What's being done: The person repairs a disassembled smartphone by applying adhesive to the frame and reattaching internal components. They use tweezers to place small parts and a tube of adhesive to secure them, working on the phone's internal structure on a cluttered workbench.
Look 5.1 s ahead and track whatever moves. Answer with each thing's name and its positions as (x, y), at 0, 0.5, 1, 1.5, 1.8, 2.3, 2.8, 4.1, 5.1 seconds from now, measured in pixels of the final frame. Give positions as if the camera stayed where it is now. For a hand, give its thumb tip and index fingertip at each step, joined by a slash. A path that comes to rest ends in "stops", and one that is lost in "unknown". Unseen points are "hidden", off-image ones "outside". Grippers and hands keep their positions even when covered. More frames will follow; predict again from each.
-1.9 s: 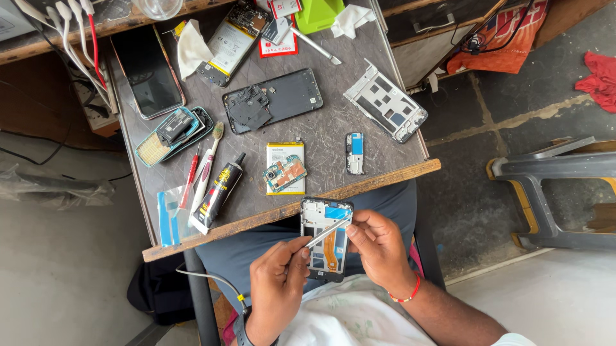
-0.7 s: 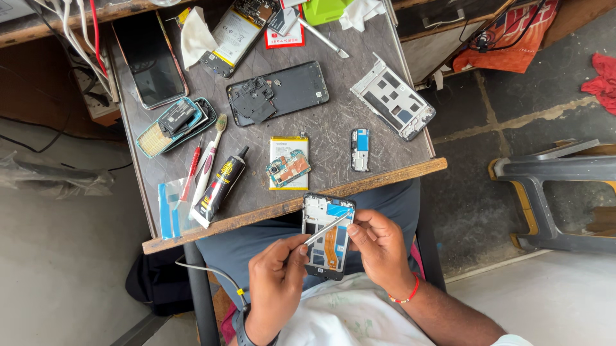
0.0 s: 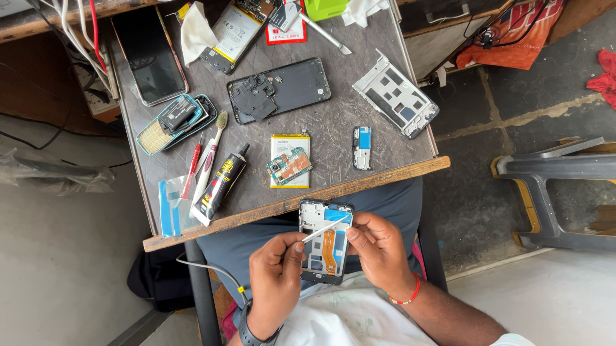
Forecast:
phone frame with orange flex cable: (324, 241) (325, 241) (327, 243) (332, 235) (332, 239) (325, 249) (328, 249) (330, 263) (329, 266)
metal tweezers: (316, 234) (313, 237) (313, 240) (188, 218) (182, 209) (171, 192) (153, 183) (286, 264) (284, 264)
small clear zip bag with blue strip: (176, 205) (176, 205) (176, 205) (176, 205) (176, 205) (176, 205) (151, 207) (177, 200) (177, 200)
blue protective film piece: (337, 216) (337, 216) (331, 231) (233, 208) (165, 193) hidden hidden (191, 179) (191, 179)
left hand: (301, 242)/(305, 241) (300, 244)/(305, 243) (298, 246)/(304, 247) (174, 239)/(173, 224) (160, 215)/(156, 202) (180, 224)/(165, 213) (157, 195)/(146, 189) (289, 266)/(296, 241) (287, 264)/(296, 242)
right hand: (352, 230)/(341, 224) (352, 229)/(341, 223) (356, 227)/(344, 219) (360, 220)/(349, 213) (358, 223)/(349, 216) (351, 228)/(339, 220) (353, 226)/(341, 221) (354, 232)/(339, 224) (353, 235)/(337, 228)

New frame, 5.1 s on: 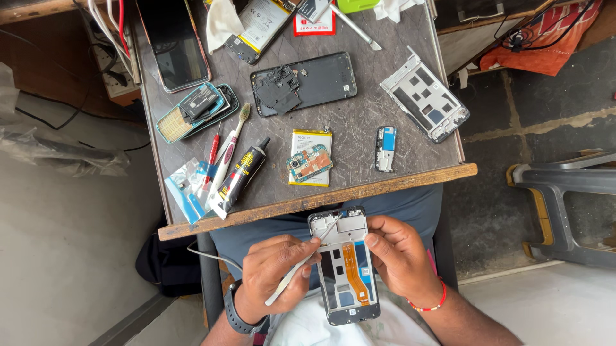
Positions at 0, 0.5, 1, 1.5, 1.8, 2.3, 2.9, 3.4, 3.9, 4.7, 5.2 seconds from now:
phone frame with orange flex cable: (344, 265) (346, 268) (344, 263) (338, 252) stops
metal tweezers: (302, 261) (285, 268) (309, 273) (335, 277) (336, 274) stops
left hand: (305, 262)/(315, 240) (299, 263)/(295, 250) (320, 278)/(320, 261) (341, 269)/(343, 257) (341, 265)/(342, 253) (341, 264)/(344, 252) (341, 265)/(343, 253) (340, 265)/(342, 252) (340, 269)/(341, 253) (343, 268)/(343, 254) (343, 265)/(344, 253)
right hand: (371, 236)/(354, 227) (370, 238)/(355, 230) (371, 247)/(368, 241) (369, 253)/(369, 246) (370, 252)/(368, 246) stops

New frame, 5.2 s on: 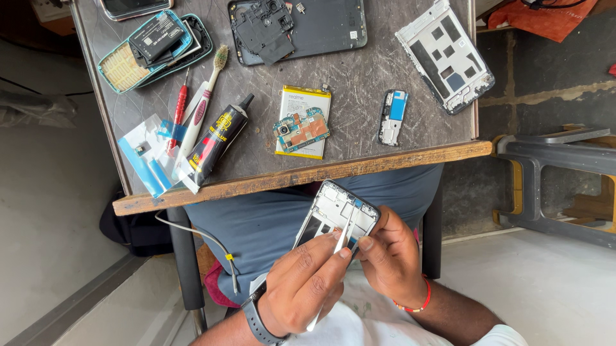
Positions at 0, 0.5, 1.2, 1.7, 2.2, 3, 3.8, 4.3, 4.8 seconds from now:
metal tweezers: (331, 268) (332, 269) (332, 269) (331, 269) (331, 269) (330, 267) (320, 261) (308, 256) (311, 257)
left hand: (338, 257)/(343, 248) (339, 256)/(343, 248) (338, 257)/(343, 249) (336, 257)/(341, 249) (336, 259)/(342, 249) (334, 258)/(339, 248) (332, 260)/(334, 239) (319, 252)/(323, 232) (321, 258)/(324, 238)

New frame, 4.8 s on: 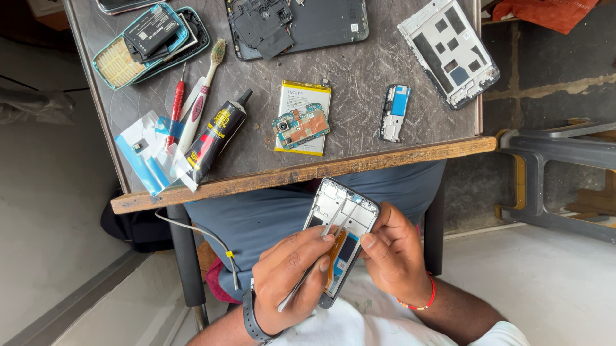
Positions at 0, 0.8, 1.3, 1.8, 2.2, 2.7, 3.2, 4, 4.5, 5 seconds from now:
metal tweezers: (313, 256) (316, 256) (320, 256) (324, 263) (320, 266) (326, 265) stops
left hand: (322, 256)/(326, 237) (327, 255)/(329, 236) (331, 254)/(334, 235) (333, 265)/(338, 249) (330, 257)/(336, 242) (340, 256)/(337, 240) (341, 257)/(340, 243) (339, 256)/(337, 242) (338, 255)/(336, 242) (337, 251)/(334, 241)

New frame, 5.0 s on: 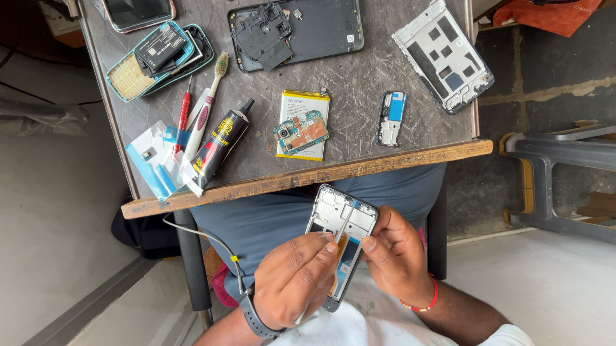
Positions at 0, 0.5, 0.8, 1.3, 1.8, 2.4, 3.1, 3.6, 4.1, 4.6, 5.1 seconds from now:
phone frame with orange flex cable: (336, 246) (336, 245) (340, 240) (340, 241) (346, 243) (354, 233) (353, 231) (355, 237) (336, 259) (334, 263) (341, 277)
metal tweezers: (325, 264) (275, 248) (233, 214) (244, 191) (238, 183) stops
tiny metal phone component: (297, 14) (297, 14) (297, 14) (297, 14) (297, 14) hidden hidden hidden (361, 225) (362, 222) hidden
left hand: (335, 254)/(332, 244) (280, 238)/(282, 228) (237, 212)/(228, 196) (240, 213)/(243, 179) (255, 108)/(259, 96) (292, 12)/(289, 12) (305, 18)/(302, 13) (316, 75)/(326, 64) (354, 234)/(358, 225) (350, 229)/(359, 219) (350, 235)/(364, 223)
right hand: (369, 241)/(369, 238) (373, 235)/(372, 231) (377, 228)/(371, 221) (379, 225)/(375, 220) (388, 220)/(384, 220) (395, 212)/(388, 213) (393, 209)/(387, 210) (393, 212)/(388, 211) (368, 239)/(365, 234) (367, 246)/(366, 239) (367, 247)/(366, 243)

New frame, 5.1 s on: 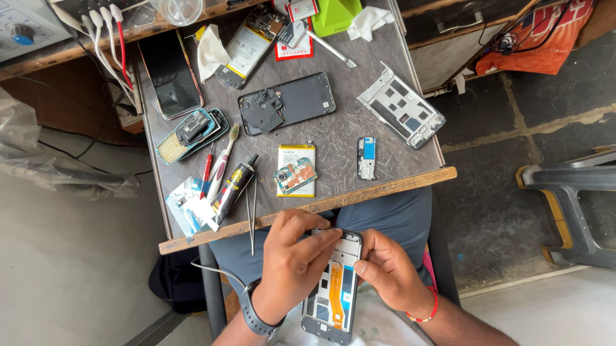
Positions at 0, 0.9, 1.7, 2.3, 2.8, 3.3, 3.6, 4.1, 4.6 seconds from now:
phone frame with orange flex cable: (332, 285) (334, 287) (334, 286) (334, 287) (335, 290) (333, 292) (330, 299) (327, 303) (325, 303)
left hand: (333, 245)/(338, 230) (335, 245)/(338, 232) (335, 244)/(335, 229) (330, 255)/(338, 232) (330, 251)/(336, 238) (335, 255)/(327, 243) (329, 264)/(326, 251) (325, 269)/(319, 260) (322, 270)/(317, 262)
right hand: (359, 262)/(359, 261) (358, 263)/(360, 263) (357, 261)/(360, 262) (356, 264)/(361, 264) (354, 270)/(357, 269) (355, 278)/(358, 276) (352, 274)/(346, 248) (344, 269)/(340, 260) (342, 268)/(339, 262)

